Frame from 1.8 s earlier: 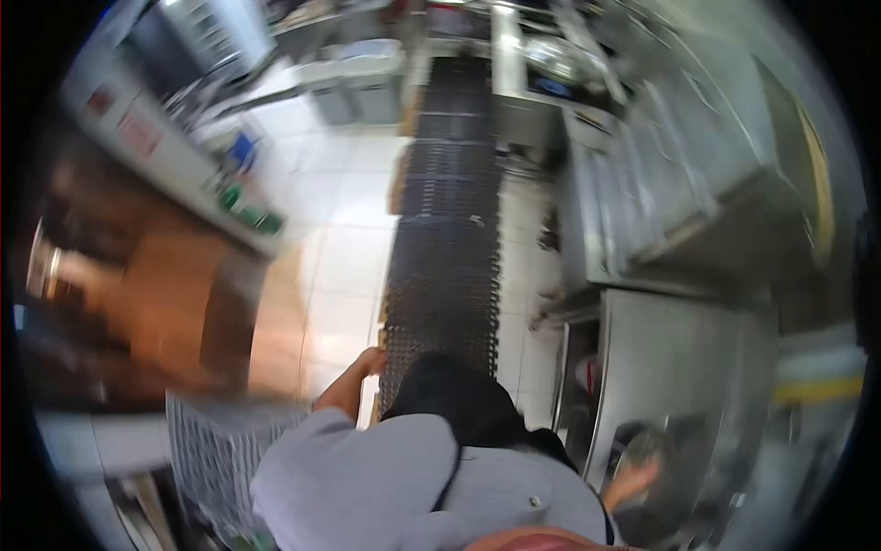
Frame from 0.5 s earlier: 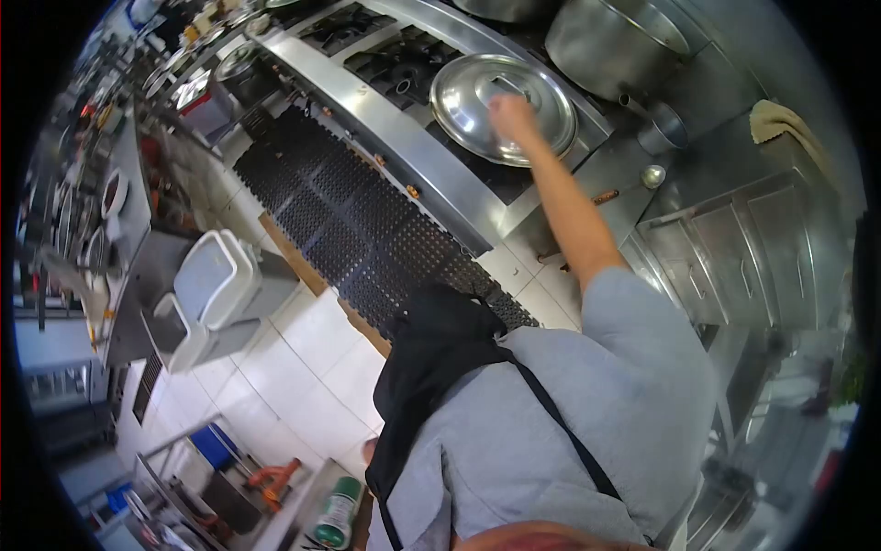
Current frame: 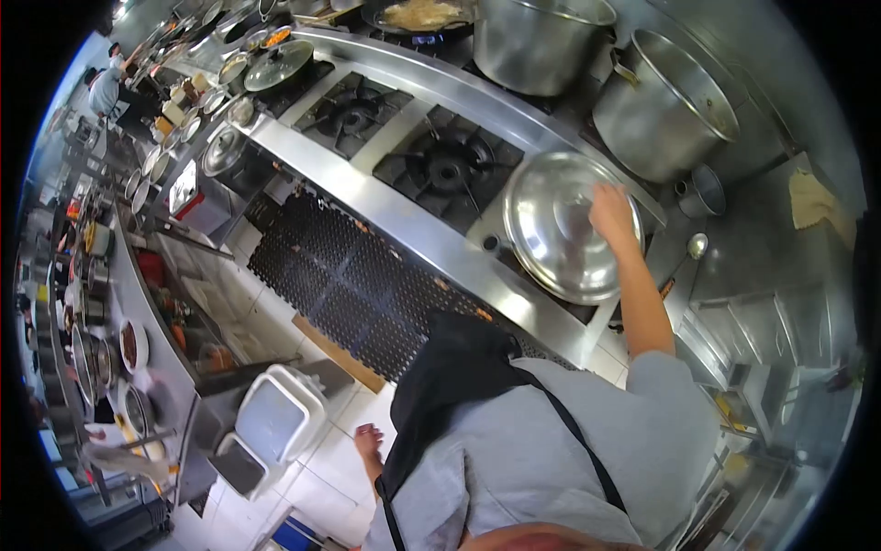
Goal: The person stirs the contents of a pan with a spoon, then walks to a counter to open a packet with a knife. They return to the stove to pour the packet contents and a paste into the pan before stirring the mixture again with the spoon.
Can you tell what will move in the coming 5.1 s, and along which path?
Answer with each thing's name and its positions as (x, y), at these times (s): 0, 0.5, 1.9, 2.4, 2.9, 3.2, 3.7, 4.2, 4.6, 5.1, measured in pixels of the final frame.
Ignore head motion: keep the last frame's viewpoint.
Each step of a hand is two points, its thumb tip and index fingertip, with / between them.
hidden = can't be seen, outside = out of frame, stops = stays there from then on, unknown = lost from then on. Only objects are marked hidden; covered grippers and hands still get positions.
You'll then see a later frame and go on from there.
large steel pan lid: (570, 226) (572, 220) (428, 145) stops
long metal spoon with black handle: (681, 264) (681, 264) (681, 264) (684, 263) (661, 246) (634, 253) (600, 281) (648, 226) (607, 300) (611, 260)
left hand: (366, 423)/(367, 421) (311, 339)/(313, 342) (296, 266)/(294, 272) (457, 235)/(452, 231) (496, 248)/(490, 231) stops
right hand: (597, 204)/(595, 194) (592, 208)/(595, 200) (456, 98)/(458, 98) (661, 284)/(667, 289) (677, 291)/(680, 296) (646, 279)/(646, 277) (614, 301)/(616, 304) (666, 265)/(671, 268) (616, 321)/(621, 329) (632, 291)/(636, 294)

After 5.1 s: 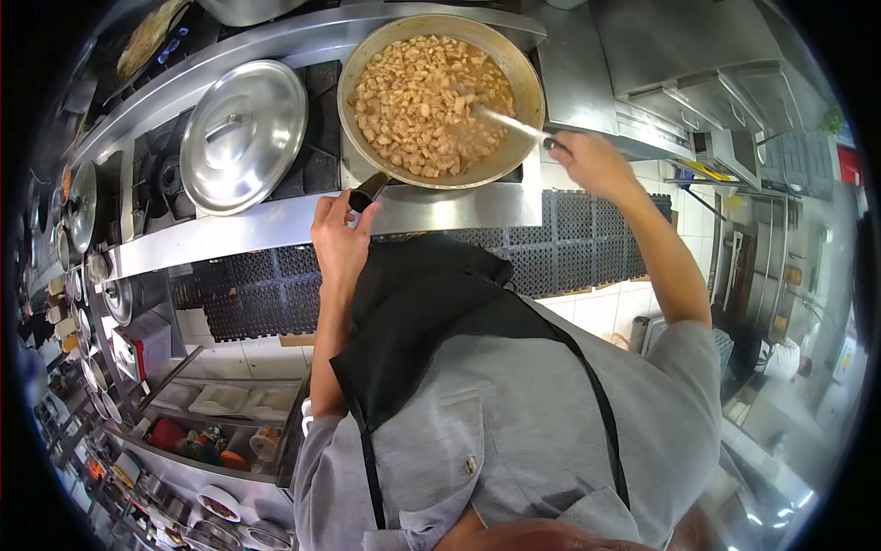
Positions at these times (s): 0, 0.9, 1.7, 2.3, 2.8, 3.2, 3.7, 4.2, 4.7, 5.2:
long metal spoon with black handle: (507, 121) (505, 114) (468, 158) (511, 111) (488, 107) (502, 108) (444, 158) (451, 166) (442, 163) (441, 167)
right hand: (552, 145)/(557, 142) (543, 114)/(543, 113) (530, 211)/(526, 188) (564, 164)/(564, 141) (516, 137)/(521, 135) (562, 153)/(562, 137) (512, 210)/(511, 188) (515, 220)/(514, 200) (512, 221)/(509, 197) (516, 227)/(504, 198)

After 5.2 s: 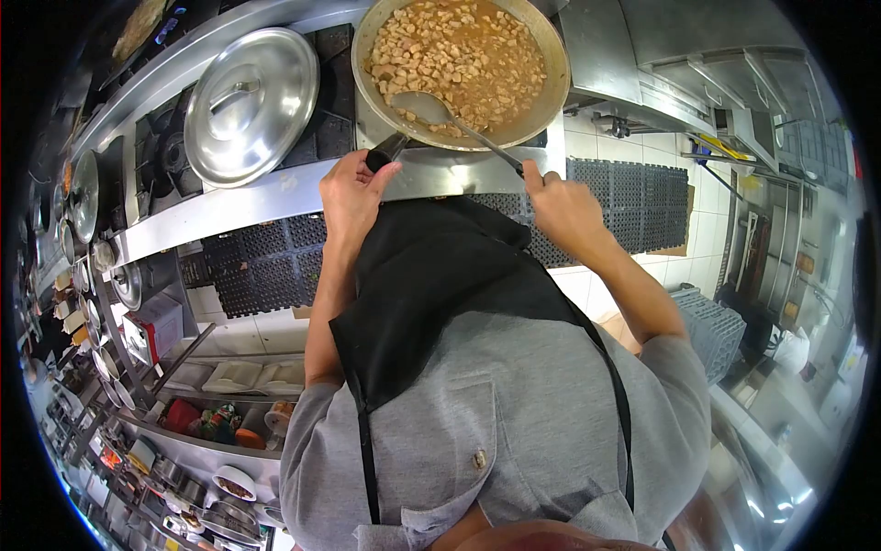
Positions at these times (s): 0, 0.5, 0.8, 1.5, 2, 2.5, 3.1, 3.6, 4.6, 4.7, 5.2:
long metal spoon with black handle: (465, 128) (473, 122) (475, 121) (484, 128) (514, 131) (523, 148) (517, 142) (540, 142) (519, 133) (512, 130) (512, 122)
small piece of cooked meat: hidden hidden hidden hidden hidden hidden hidden (441, 113) (495, 116) (621, 273) hidden
left hand: (395, 162)/(369, 150) (390, 160)/(364, 151) (364, 147)/(352, 146) (350, 149)/(339, 148) (342, 148)/(332, 149) (350, 150)/(338, 148) (440, 143)/(434, 141) (438, 132)/(434, 128) (496, 121)/(473, 126) (603, 291)/(550, 265) (325, 265)/(276, 242)
right hand: (546, 191)/(534, 161) (542, 182)/(542, 158) (541, 177)/(539, 150) (554, 183)/(550, 156) (588, 193)/(583, 168) (593, 193)/(590, 175) (582, 176)/(573, 161) (588, 171)/(577, 155) (580, 165)/(570, 152) (577, 165)/(568, 153) (574, 173)/(566, 161)

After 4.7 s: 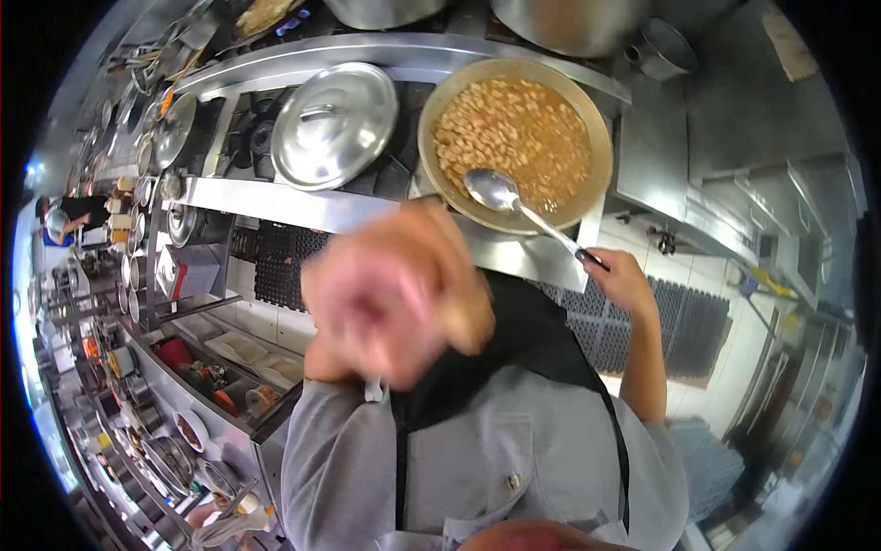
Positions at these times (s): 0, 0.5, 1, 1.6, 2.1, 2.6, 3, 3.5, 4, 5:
long metal spoon with black handle: (534, 218) (537, 211) (571, 230) (575, 212) (645, 165) (656, 126) (565, 219) hidden hidden hidden
left hand: (433, 320)/(410, 294) (289, 246)/(273, 226) (316, 109)/(316, 98) (291, 152)/(279, 134) (391, 369)/(376, 368) (408, 381)/(398, 386) (391, 360)/(397, 364) (324, 385)/(333, 389) (281, 368)/(289, 369) (202, 349)/(209, 350)
right hand: (586, 265)/(583, 252) (581, 271)/(578, 258) (572, 301)/(584, 292) (559, 285)/(574, 276) (626, 214)/(629, 212) (654, 153)/(663, 154) (444, 207)/(434, 185) (179, 477)/(169, 468) (108, 387)/(113, 376) (82, 333)/(88, 325)

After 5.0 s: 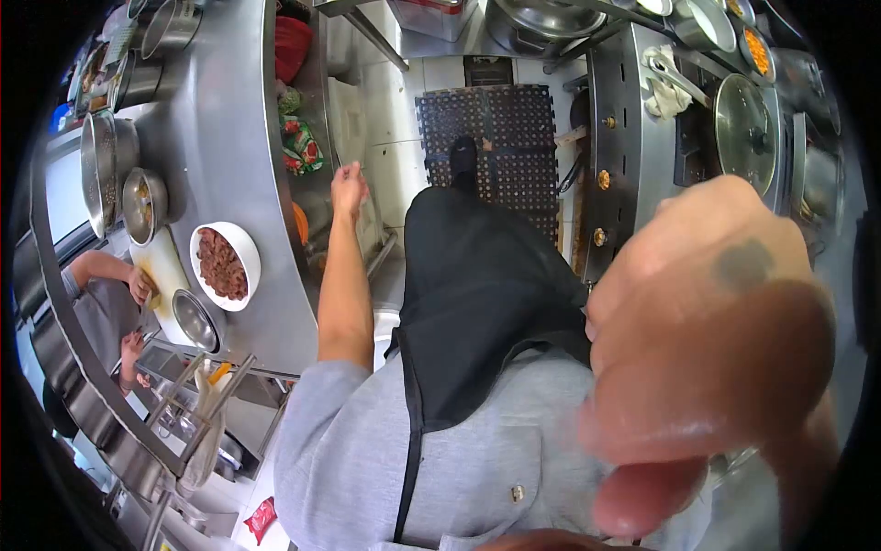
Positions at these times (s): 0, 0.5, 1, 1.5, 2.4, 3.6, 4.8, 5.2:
green and white sauce packet: (299, 142) (299, 142) (299, 142) (289, 132) (467, 140) (475, 228) (345, 175) (344, 170)
left hand: (357, 158)/(358, 165) (371, 131)/(372, 138) (342, 117)/(347, 123) (298, 117)/(307, 129) (440, 121)/(444, 116) (481, 209)/(484, 205) (333, 173)/(337, 169) (320, 165)/(332, 156)
right hand: (567, 544)/(597, 425) (514, 176)/(524, 147) (505, 229)/(488, 206) (530, 222)/(523, 199) (526, 173)/(532, 149) (484, 206)/(487, 205) (267, 129)/(265, 127) (313, 139)/(322, 134)

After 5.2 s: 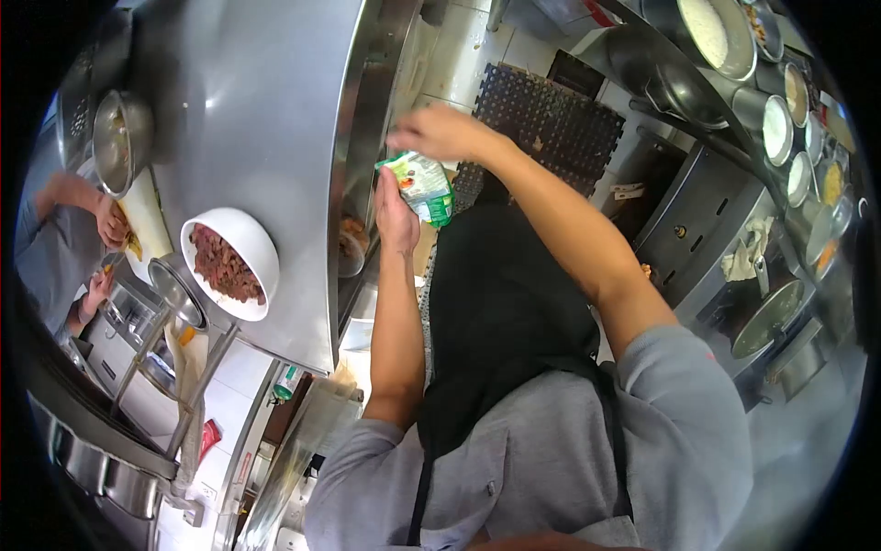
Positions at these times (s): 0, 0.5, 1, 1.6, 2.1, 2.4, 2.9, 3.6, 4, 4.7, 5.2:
green and white sauce packet: (420, 187) (515, 342) (478, 419) (395, 437) (377, 441) (379, 440) (396, 449) (365, 446) (370, 429) hidden hidden
left hand: (387, 163)/(405, 154) (504, 316)/(517, 306) (481, 407)/(483, 403) (387, 429)/(391, 425) (372, 439)/(373, 438) (371, 441)/(370, 441) (386, 449)/(387, 446) (355, 439)/(358, 435) (356, 418)/(363, 412) (390, 427)/(386, 422) (343, 430)/(338, 432)
right hand: (392, 128)/(404, 120) (529, 319)/(540, 309) (484, 420)/(490, 415) (395, 443)/(394, 438) (372, 443)/(379, 437) (370, 439)/(381, 431) (391, 444)/(393, 443) (356, 452)/(354, 446) (361, 434)/(355, 426) (385, 424)/(395, 420) (331, 432)/(343, 423)

